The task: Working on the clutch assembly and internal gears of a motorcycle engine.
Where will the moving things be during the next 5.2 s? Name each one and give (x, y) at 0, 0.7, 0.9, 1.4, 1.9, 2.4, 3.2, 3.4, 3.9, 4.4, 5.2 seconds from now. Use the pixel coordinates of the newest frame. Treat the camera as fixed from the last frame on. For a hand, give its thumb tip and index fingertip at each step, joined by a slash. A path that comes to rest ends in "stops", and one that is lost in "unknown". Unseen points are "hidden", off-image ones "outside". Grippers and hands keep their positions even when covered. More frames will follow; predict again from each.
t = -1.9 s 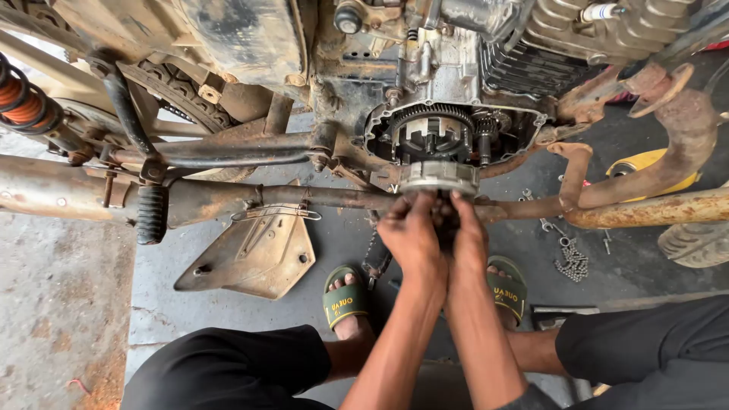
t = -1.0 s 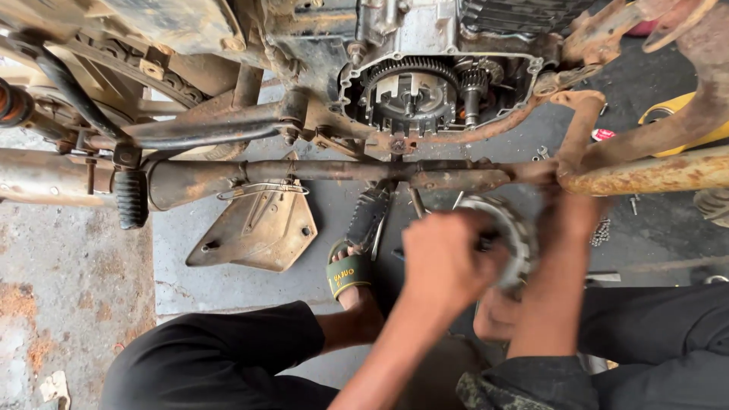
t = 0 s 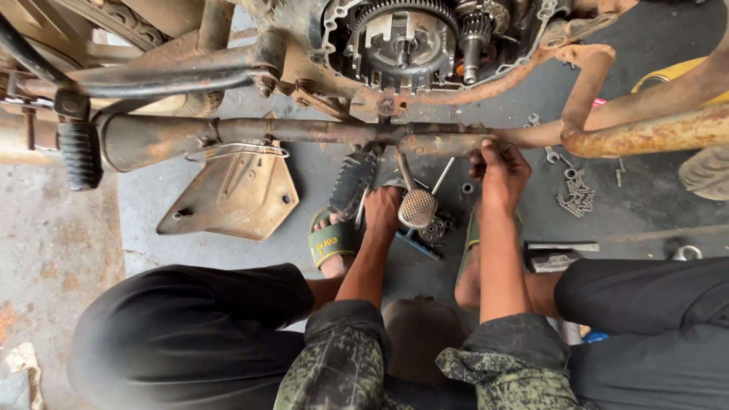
clutch basket with ring gear: (404, 43) (404, 43) (391, 60) (394, 67) (389, 113) (440, 163) (422, 233) (420, 240) (438, 226) (430, 233) (430, 233)
left hand: (397, 198)/(396, 201) (499, 227)/(498, 204) (444, 176)/(455, 160) (337, 92)/(309, 62) (335, 120)/(332, 99) (389, 162)/(393, 131) (376, 94)/(327, 40) (375, 102)/(336, 32) (366, 95)/(324, 24) (366, 98)/(327, 29) (364, 93)/(336, 27)
right hand: (486, 141)/(485, 147) (453, 92)/(462, 68) (413, 83)/(431, 12) (417, 79)/(418, 20) (411, 120)/(418, 81) (473, 166)/(480, 145) (441, 232)/(448, 228) (438, 240)/(447, 235) (453, 232)/(468, 220) (482, 167)/(484, 164) (410, 63)/outside

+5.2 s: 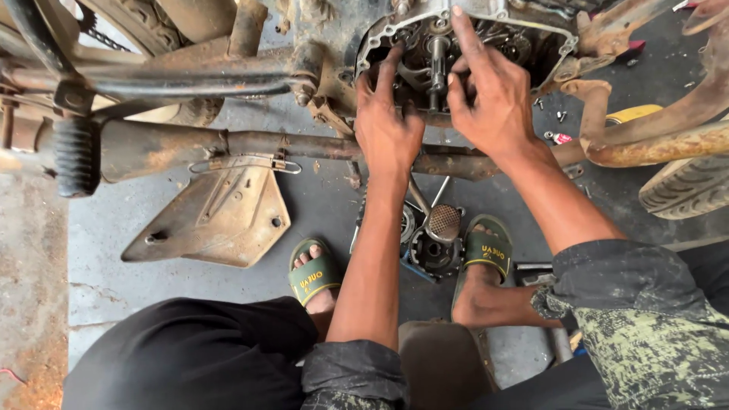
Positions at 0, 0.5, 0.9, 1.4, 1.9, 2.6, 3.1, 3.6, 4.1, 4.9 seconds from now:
left hand: (408, 105)/(395, 44) (406, 101)/(405, 35) (425, 94)/(416, 34) (428, 97)/(414, 30) (413, 93)/(387, 29) (417, 103)/(380, 33) (428, 95)/(379, 42) (420, 98)/(383, 58) (417, 102)/(394, 62) (411, 96)/(391, 63)
right hand: (458, 78)/(461, 9) (466, 69)/(465, 19) (466, 68)/(463, 25) (464, 65)/(467, 15) (464, 63)/(470, 17) (467, 66)/(468, 22) (472, 63)/(476, 12) (476, 64)/(479, 23) (476, 65)/(477, 26) (473, 73)/(479, 29)

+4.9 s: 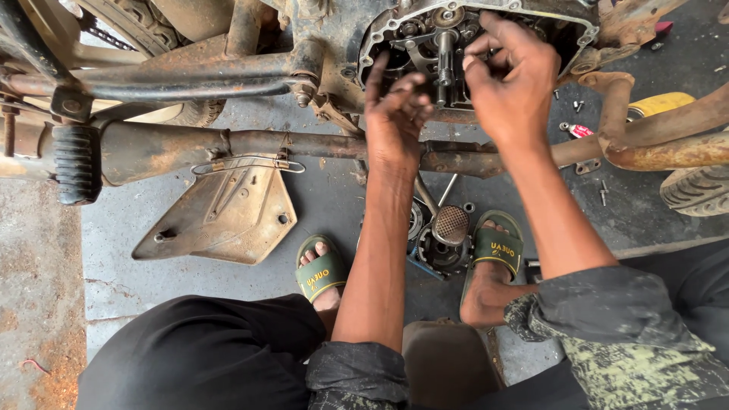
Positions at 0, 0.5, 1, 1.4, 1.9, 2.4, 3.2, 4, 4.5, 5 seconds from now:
flat metal gear shift arm: (421, 60) (411, 59) (418, 59) (417, 60) (418, 61) (407, 61) (403, 62) (411, 47) (394, 39) (402, 42)
left hand: (410, 88)/(389, 51) (419, 65)/(405, 63) (421, 78)/(409, 56) (416, 84)/(407, 59) (417, 81)/(409, 65) (403, 60)/(398, 64) (404, 64)/(400, 70) (415, 52)/(409, 65) (390, 49)/(392, 67) (403, 55)/(399, 76)
right hand: (477, 62)/(484, 13) (468, 82)/(463, 22) (479, 65)/(479, 25) (471, 69)/(470, 24) (482, 68)/(487, 26) (455, 79)/(447, 23) (458, 85)/(451, 24) (466, 67)/(466, 18) (488, 50)/(506, 5) (487, 52)/(501, 9)

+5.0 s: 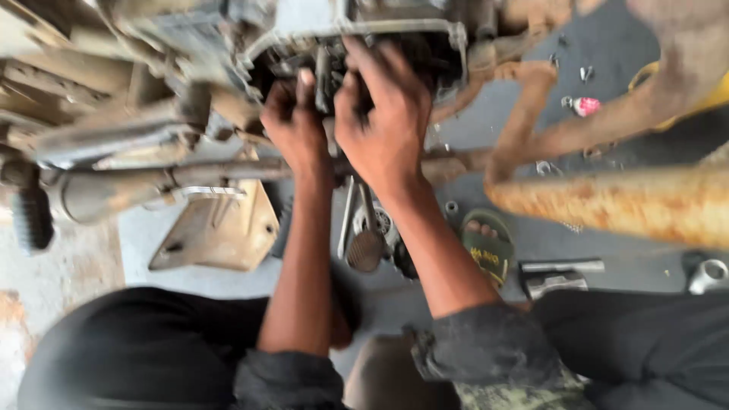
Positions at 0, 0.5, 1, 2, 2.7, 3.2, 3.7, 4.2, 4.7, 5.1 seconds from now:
flat metal gear shift arm: (289, 72) (294, 74) hidden hidden (289, 84) (301, 82) (299, 89) (281, 97) stops
left hand: (308, 79)/(313, 100) (297, 74)/(308, 96) (298, 73)/(303, 87) (288, 93)/(286, 79) (299, 82)/(308, 106) (309, 84)/(299, 98) (289, 99)/(283, 120) (253, 141)/(262, 144) (234, 184)/(239, 167) (238, 193)/(234, 174)
right hand: (358, 80)/(351, 32) (364, 79)/(366, 30) (364, 72)/(367, 25) (345, 100)/(342, 53) (338, 132)/(330, 53) (343, 144)/(324, 68) (323, 153)/(298, 90) (329, 145)/(297, 112) (334, 116)/(307, 84) (335, 122)/(308, 89)

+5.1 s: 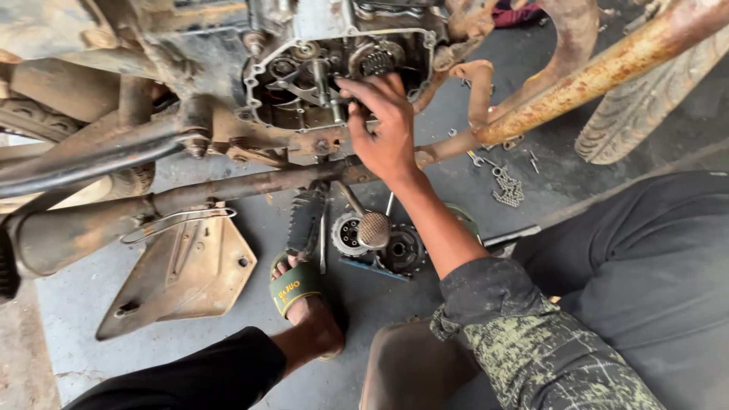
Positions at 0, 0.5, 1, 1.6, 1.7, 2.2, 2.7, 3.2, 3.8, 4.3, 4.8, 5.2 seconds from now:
flat metal gear shift arm: (302, 92) (302, 92) (302, 92) (304, 109) (309, 111) (306, 110) (307, 119) (304, 114) (291, 125) (287, 116) (291, 104) hidden
left hand: (292, 172)/(285, 157) (169, 252)/(147, 238) (313, 143)/(287, 121) (319, 159)/(288, 118) (321, 155)/(294, 115) (325, 159)/(293, 116) (322, 157)/(294, 123) (322, 156)/(293, 117) (310, 153)/(273, 108) (300, 135)/(259, 93) (302, 123)/(279, 88) (300, 128)/(292, 89)
right hand: (361, 109)/(345, 81) (360, 120)/(341, 96) (356, 128)/(333, 104) (354, 147)/(352, 145) (346, 143)/(342, 148) (342, 132)/(339, 144) (340, 135)/(339, 147) (342, 134)/(339, 148) (346, 139)/(342, 147) (352, 144)/(345, 148) (355, 148)/(351, 155) (333, 104)/(340, 75)

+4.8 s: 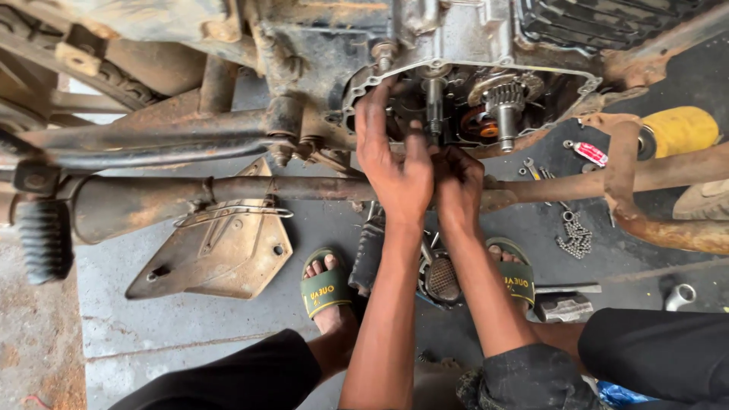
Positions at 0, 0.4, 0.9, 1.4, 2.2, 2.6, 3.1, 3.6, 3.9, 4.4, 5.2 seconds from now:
flat metal gear shift arm: (408, 112) hidden hidden hidden hidden (400, 98) (390, 90) (378, 87) (384, 83) (403, 91) hidden
left hand: (408, 132)/(395, 85) (401, 136)/(408, 88) (432, 121)/(409, 86) (428, 126)/(410, 80) (407, 132)/(403, 83) (403, 110)/(405, 115) (392, 95)/(394, 135) (380, 85)/(386, 119) (391, 89)/(382, 108) (378, 100)/(325, 94) (385, 71)/(313, 45)
right hand: (437, 157)/(431, 165) (460, 122)/(482, 89) (439, 126)/(457, 76) (436, 130)/(458, 81) (442, 133)/(454, 81) (445, 131)/(444, 77) (434, 131)/(435, 71) (440, 129)/(442, 93) (441, 140)/(444, 110) (487, 85)/(520, 73) (434, 75)/(519, 41)

